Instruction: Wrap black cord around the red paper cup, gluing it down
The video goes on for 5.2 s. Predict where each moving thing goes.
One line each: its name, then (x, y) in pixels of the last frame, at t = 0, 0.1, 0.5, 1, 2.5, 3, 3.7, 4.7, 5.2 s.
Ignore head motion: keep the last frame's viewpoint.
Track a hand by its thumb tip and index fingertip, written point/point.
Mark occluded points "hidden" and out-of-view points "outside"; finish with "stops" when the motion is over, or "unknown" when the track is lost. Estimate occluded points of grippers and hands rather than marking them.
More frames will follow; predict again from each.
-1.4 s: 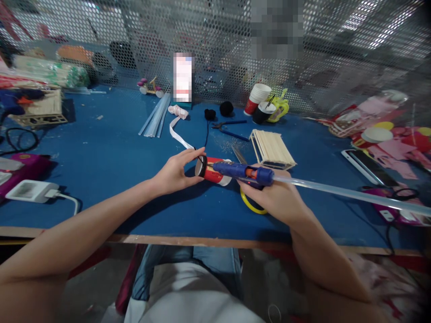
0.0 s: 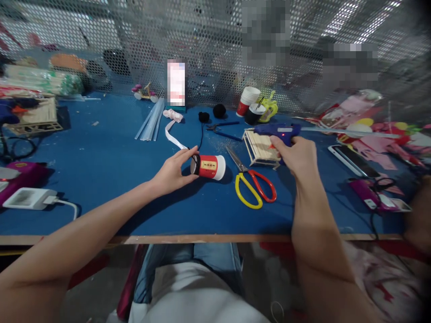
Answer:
red paper cup: (209, 167) (209, 166) (209, 167) (203, 169) (217, 183) (217, 184) (212, 186) stops
blue hot glue gun: (281, 133) (273, 136) (261, 140) (267, 147) stops
left hand: (196, 175)/(199, 147) (196, 175)/(199, 147) (196, 175)/(199, 146) (197, 179)/(202, 146) (204, 191)/(210, 153) (203, 191)/(212, 155) (213, 198)/(210, 159) (211, 193)/(208, 152) (208, 178)/(206, 159)
right hand: (272, 138)/(279, 148) (268, 140)/(277, 151) (267, 143)/(271, 146) (193, 163)/(200, 165) (208, 158)/(214, 162) (209, 162)/(212, 165) (207, 165)/(212, 169) stops

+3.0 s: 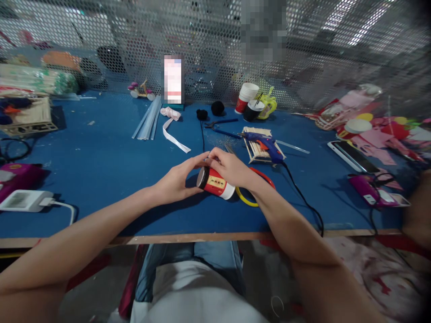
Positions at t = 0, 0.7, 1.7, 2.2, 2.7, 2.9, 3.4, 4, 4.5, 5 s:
left hand: (202, 190)/(211, 153) (212, 197)/(209, 157) (210, 192)/(206, 151) (207, 177)/(205, 157) (203, 180)/(204, 159) (203, 180)/(204, 160) (203, 183)/(205, 162) (204, 190)/(209, 171) (203, 186)/(202, 170) (203, 184)/(199, 169)
right hand: (208, 161)/(211, 164) (206, 164)/(211, 167) (208, 163)/(212, 167) (207, 165)/(212, 169) (205, 166)/(208, 170) (204, 167)/(206, 171) (205, 164)/(208, 169) (230, 141)/(230, 146) (266, 149)/(269, 146) unknown

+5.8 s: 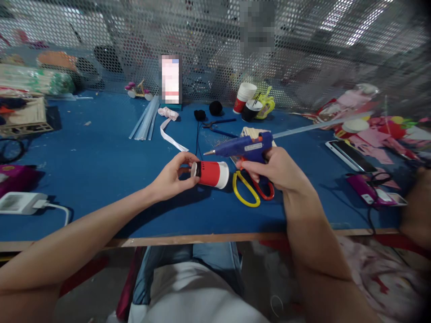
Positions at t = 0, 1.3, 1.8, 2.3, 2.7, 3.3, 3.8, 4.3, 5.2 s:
blue hot glue gun: (246, 147) (238, 168) (240, 165) (242, 167) (242, 164) (244, 166) (240, 172) (242, 166) (268, 131)
right hand: (240, 163)/(242, 165) (238, 175)/(235, 178) (238, 172)/(236, 173) (239, 175)/(239, 180) (239, 171)/(238, 175) (240, 174)/(239, 176) (239, 179)/(238, 181) (240, 174)/(238, 175) (257, 139)/(266, 143)

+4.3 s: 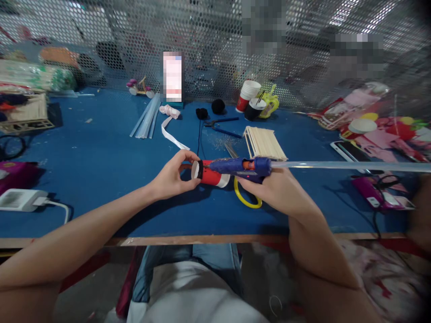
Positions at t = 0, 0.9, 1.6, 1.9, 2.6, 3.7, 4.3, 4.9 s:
red paper cup: (211, 175) (213, 175) (212, 175) (215, 178) (215, 180) (219, 188) stops
blue hot glue gun: (244, 167) (272, 131) (261, 136) (272, 143) stops
left hand: (199, 180)/(198, 162) (198, 183)/(200, 165) (198, 183)/(199, 166) (198, 187)/(203, 171) (201, 186)/(202, 165) (200, 196)/(210, 177) (202, 194)/(212, 170) (215, 193)/(206, 169)
right hand: (241, 175)/(239, 176) (260, 138)/(269, 143) (265, 135)/(267, 138) (205, 151)/(211, 167) (215, 143)/(223, 150) (203, 162)/(211, 166) (206, 159)/(212, 165) (207, 160)/(210, 166)

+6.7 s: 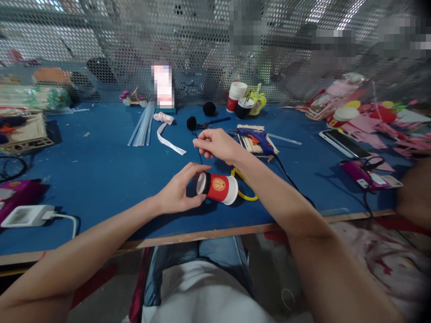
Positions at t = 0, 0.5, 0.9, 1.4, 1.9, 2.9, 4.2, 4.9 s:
red paper cup: (218, 188) (214, 181) (212, 177) (209, 171) (207, 169) (205, 169) (207, 172) (207, 172)
blue hot glue gun: (260, 139) (260, 139) (257, 135) (249, 127) (236, 139) (231, 162) (233, 158) (236, 158)
left hand: (204, 195)/(213, 169) (201, 189)/(207, 166) (199, 185)/(205, 161) (195, 181)/(201, 157) (193, 178)/(198, 155) (193, 177)/(196, 154) (193, 179)/(200, 155) (193, 179)/(202, 156)
right hand: (194, 143)/(198, 149) (261, 124)/(263, 130) (257, 144)/(259, 142) (243, 149)/(246, 146) (235, 160)/(231, 153) (229, 171)/(229, 174) (232, 169)/(229, 172) (233, 170)/(232, 172)

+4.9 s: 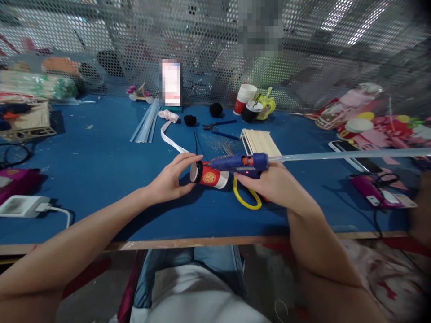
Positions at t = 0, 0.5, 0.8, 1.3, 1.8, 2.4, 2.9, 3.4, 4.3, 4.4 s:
red paper cup: (209, 176) (209, 175) (209, 174) (210, 172) (209, 172) (209, 175) (209, 177) (210, 176) (213, 184) (214, 184)
blue hot glue gun: (242, 164) (241, 167) (239, 167) (251, 147) (262, 136) (262, 140) (263, 144) stops
left hand: (193, 182)/(205, 158) (194, 180)/(203, 156) (194, 181)/(203, 156) (194, 180)/(201, 154) (193, 181)/(200, 155) (193, 182)/(201, 155) (195, 186)/(198, 144) (194, 184)/(199, 146) (198, 191)/(202, 152) (199, 192)/(203, 152)
right hand: (237, 175)/(235, 178) (239, 176)/(237, 180) (237, 177)/(237, 179) (242, 159)/(246, 159) (260, 139)/(268, 149) (241, 140)/(244, 143) (191, 157)/(206, 160) (190, 158)/(211, 167) (206, 144)/(216, 151) (206, 144)/(214, 151)

